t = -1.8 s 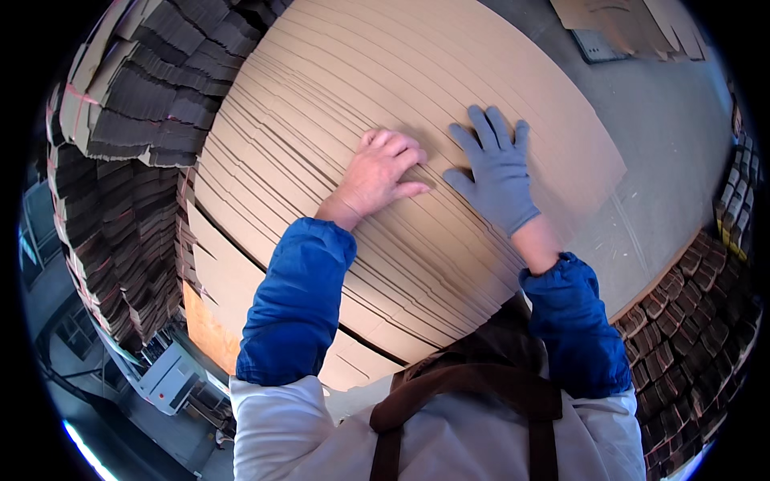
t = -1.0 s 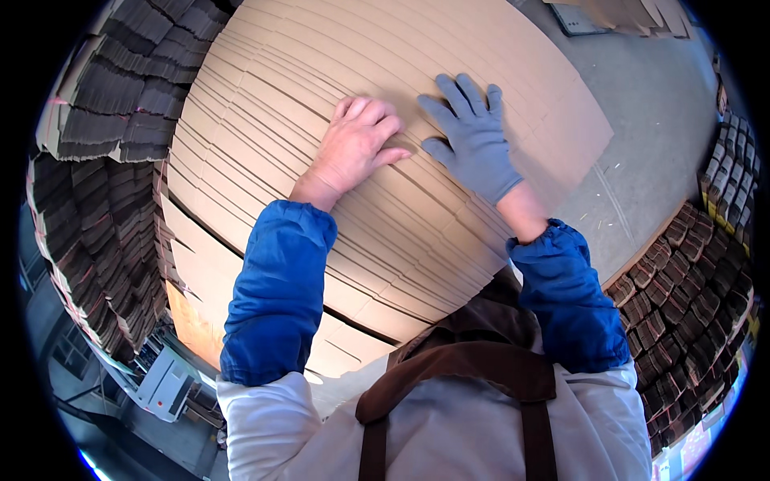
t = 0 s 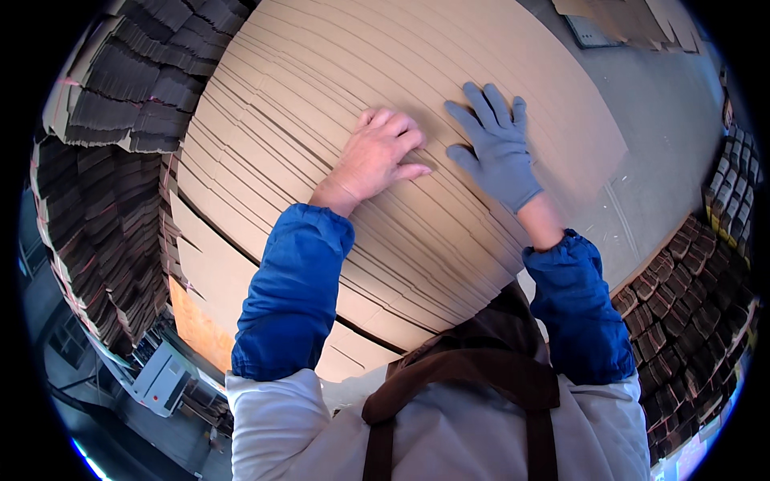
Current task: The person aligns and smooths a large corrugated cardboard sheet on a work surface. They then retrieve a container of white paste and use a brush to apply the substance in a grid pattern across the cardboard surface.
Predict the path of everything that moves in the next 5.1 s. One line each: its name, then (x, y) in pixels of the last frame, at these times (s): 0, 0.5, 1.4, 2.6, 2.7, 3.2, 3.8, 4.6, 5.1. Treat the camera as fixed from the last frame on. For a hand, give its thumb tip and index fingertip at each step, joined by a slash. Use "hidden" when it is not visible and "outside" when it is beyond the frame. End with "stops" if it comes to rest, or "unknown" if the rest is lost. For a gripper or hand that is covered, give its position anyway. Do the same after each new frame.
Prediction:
fanned stack of brown cardboard sheets: (417, 144) (423, 141) (412, 147) (418, 151) (417, 151) (413, 148) (420, 151) (401, 147) (400, 148)
left hand: (422, 172)/(418, 146) (420, 174)/(417, 147) (416, 178)/(413, 153) (411, 183)/(406, 159) (410, 184)/(405, 160) (410, 185)/(406, 162) (408, 185)/(403, 159) (410, 181)/(401, 161) (407, 184)/(399, 167)
right hand: (455, 146)/(451, 105) (453, 146)/(451, 106) (443, 156)/(443, 114) (446, 157)/(446, 114) (445, 158)/(446, 114) (445, 158)/(446, 115) (447, 156)/(447, 116) (433, 172)/(430, 130) unknown

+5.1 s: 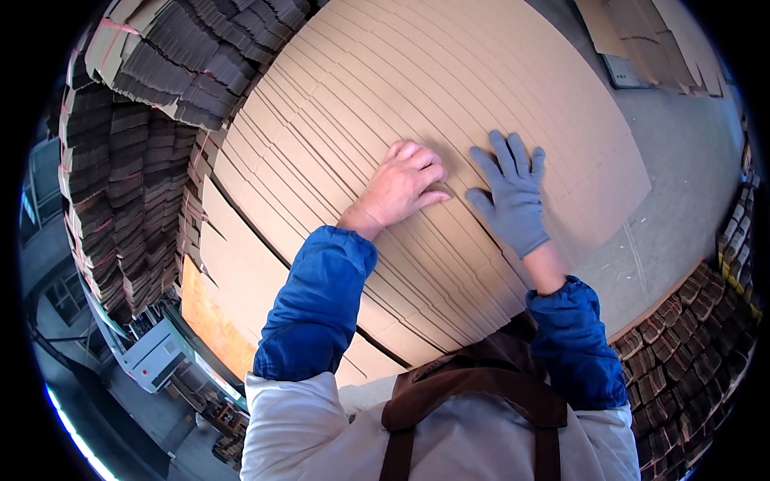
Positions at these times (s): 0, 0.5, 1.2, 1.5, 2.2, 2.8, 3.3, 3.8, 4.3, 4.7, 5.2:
fanned stack of brown cardboard sheets: (443, 164) (450, 171) (448, 169) (452, 172) (440, 167) (433, 166) (435, 163) (444, 173) stops
left hand: (445, 199)/(440, 181) (444, 200)/(440, 180) (441, 202)/(437, 183) (442, 197)/(438, 176) (432, 209)/(427, 188) (437, 208)/(432, 187) (437, 208)/(430, 188) (434, 208)/(428, 186) (433, 201)/(425, 181) (432, 198)/(425, 179) (418, 200)/(413, 191)

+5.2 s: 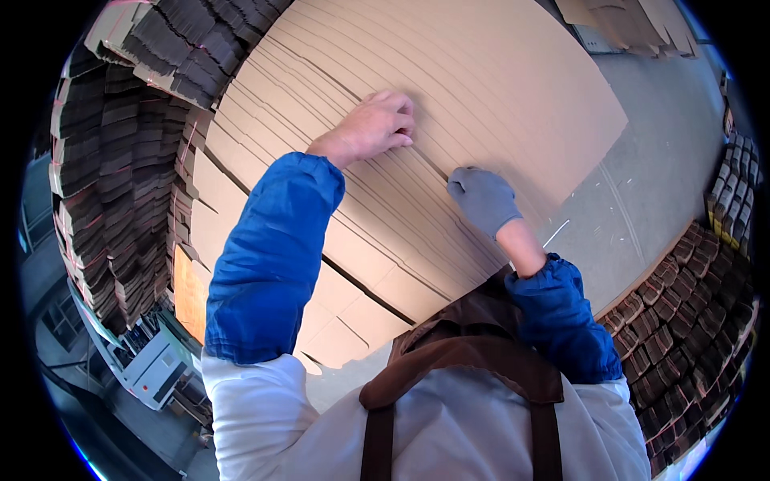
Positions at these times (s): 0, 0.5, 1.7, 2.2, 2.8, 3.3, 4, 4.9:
fanned stack of brown cardboard sheets: (431, 120) (435, 121) (430, 121) (419, 107) (409, 104) (403, 105) (410, 113) (403, 112)
left hand: (407, 144)/(401, 136) (405, 141)/(402, 139) (405, 138)/(404, 133) (398, 123)/(392, 116) (358, 96)/(344, 84) (358, 94)/(342, 82) (355, 93)/(338, 81) (396, 147)/(386, 130)
right hand: (454, 185)/(457, 187) (452, 184)/(456, 185) (438, 160)/(437, 126) (438, 158)/(441, 117) (380, 100)/(375, 73) (383, 101)/(376, 74) (397, 122)/(391, 91) (401, 122)/(394, 90)

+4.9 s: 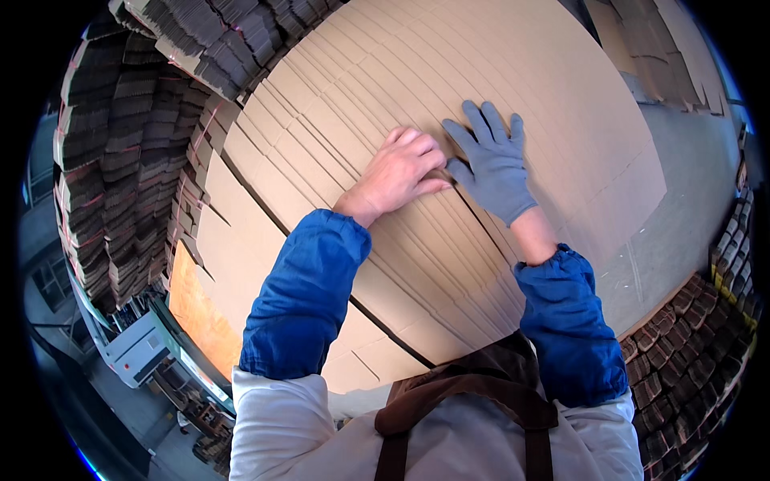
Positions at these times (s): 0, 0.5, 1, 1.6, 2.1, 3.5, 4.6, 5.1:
fanned stack of brown cardboard sheets: (457, 152) (460, 152) (470, 165) (464, 166) (465, 164) (456, 167) stops
left hand: (444, 189)/(438, 168) (441, 191)/(440, 170) (441, 187)/(433, 167) (440, 189)/(434, 170) (439, 189)/(432, 170) (431, 205)/(424, 186) (432, 201)/(422, 184) (425, 209)/(416, 195)

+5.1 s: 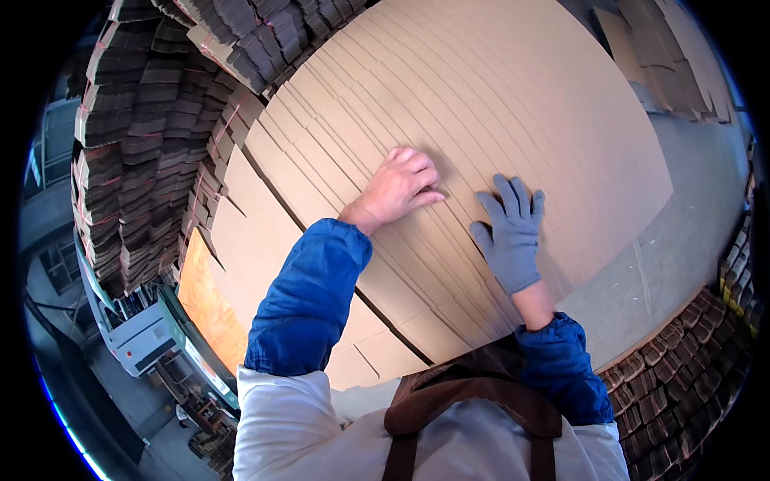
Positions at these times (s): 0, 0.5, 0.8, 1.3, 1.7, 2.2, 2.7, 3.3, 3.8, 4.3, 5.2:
fanned stack of brown cardboard sheets: (469, 159) (469, 156) (466, 151) (468, 147) (465, 147) (464, 151) (464, 150) (464, 147) (466, 147) (472, 153) (464, 175)
left hand: (439, 200)/(431, 187) (338, 90)/(345, 77) (340, 90)/(348, 77) (342, 85)/(343, 81) (344, 82)/(342, 80) (348, 80)/(341, 77) (347, 80)/(340, 78) (344, 78)/(339, 78) (341, 77)/(340, 78) (364, 114)/(371, 99) (433, 221)/(433, 189)

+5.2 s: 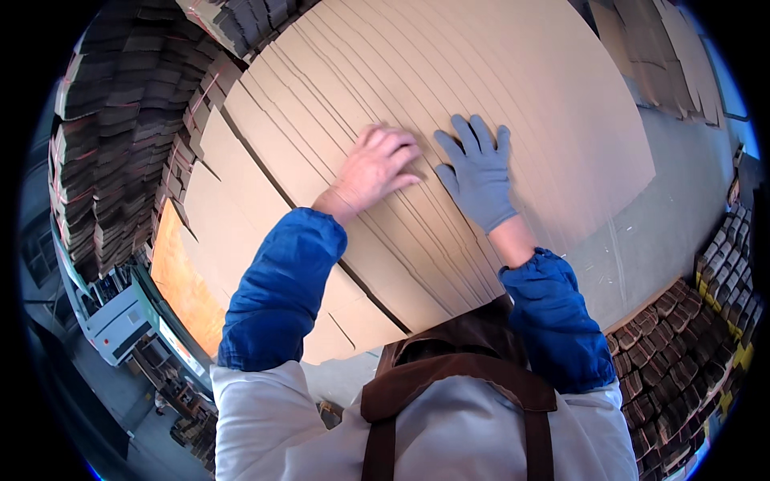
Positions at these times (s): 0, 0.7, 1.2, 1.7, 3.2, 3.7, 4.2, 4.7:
fanned stack of brown cardboard sheets: (451, 137) (445, 128) (450, 125) (452, 135) (451, 158) (460, 161) (444, 122) (456, 144)
left hand: (417, 182)/(419, 150) (429, 185)/(425, 161) (426, 187)/(423, 162) (421, 187)/(421, 161) (429, 210)/(431, 193) (438, 239)/(442, 219) stops
right hand: (442, 167)/(442, 136) (446, 171)/(445, 136) (445, 172)/(444, 136) (452, 166)/(450, 135) (449, 190)/(449, 157) (444, 187)/(444, 155) (450, 192)/(448, 158) (452, 190)/(448, 159)

